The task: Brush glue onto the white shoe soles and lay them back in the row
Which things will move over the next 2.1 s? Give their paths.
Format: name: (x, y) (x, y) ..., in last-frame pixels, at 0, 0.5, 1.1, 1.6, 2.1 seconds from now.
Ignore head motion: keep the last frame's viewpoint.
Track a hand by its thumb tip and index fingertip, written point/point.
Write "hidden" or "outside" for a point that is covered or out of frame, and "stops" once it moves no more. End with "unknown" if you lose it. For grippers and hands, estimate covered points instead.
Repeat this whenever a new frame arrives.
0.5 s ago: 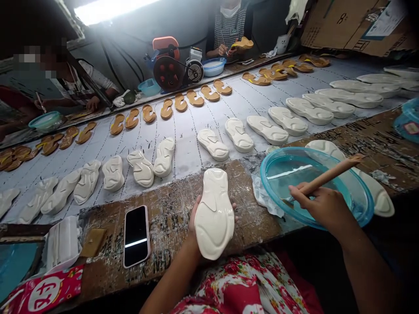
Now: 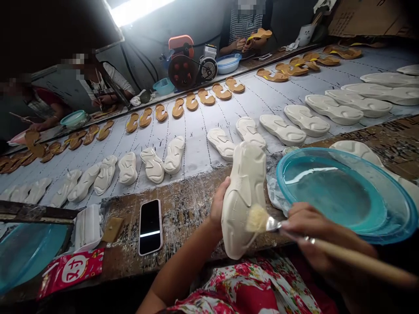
white shoe sole: (244, 199) (241, 195) (220, 179) (228, 195) (229, 190)
wooden-handled glue brush: (327, 249) (313, 267) (276, 284) (302, 273) hidden
left hand: (230, 177)/(253, 179) (225, 177)/(252, 177) (209, 170)/(217, 158) (223, 173)/(252, 169) (202, 170)/(242, 163)
right hand: (296, 227)/(287, 221) (283, 244)/(274, 246) (272, 294)/(256, 266) (287, 255)/(275, 255) unknown

